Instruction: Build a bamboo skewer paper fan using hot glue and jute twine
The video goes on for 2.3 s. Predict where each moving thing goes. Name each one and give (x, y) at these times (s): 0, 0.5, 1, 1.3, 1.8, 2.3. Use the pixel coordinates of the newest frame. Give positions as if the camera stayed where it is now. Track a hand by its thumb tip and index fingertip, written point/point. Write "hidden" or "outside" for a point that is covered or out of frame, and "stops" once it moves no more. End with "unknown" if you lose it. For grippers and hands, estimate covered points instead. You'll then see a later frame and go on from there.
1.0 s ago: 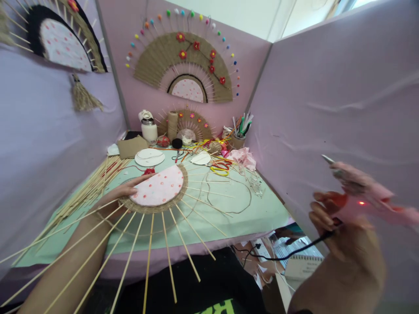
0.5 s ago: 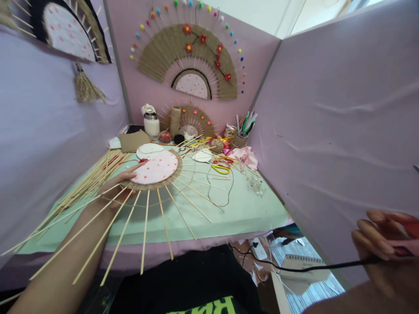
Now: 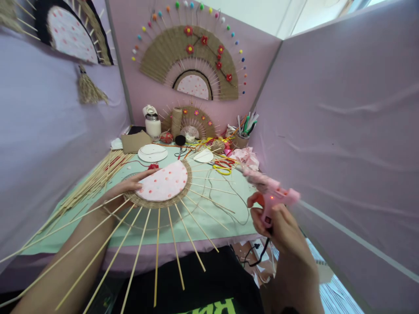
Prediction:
pink hot glue gun: (272, 194) (236, 192) (233, 191) stops
right hand: (265, 201)/(251, 202) (233, 195)/(230, 205) stops

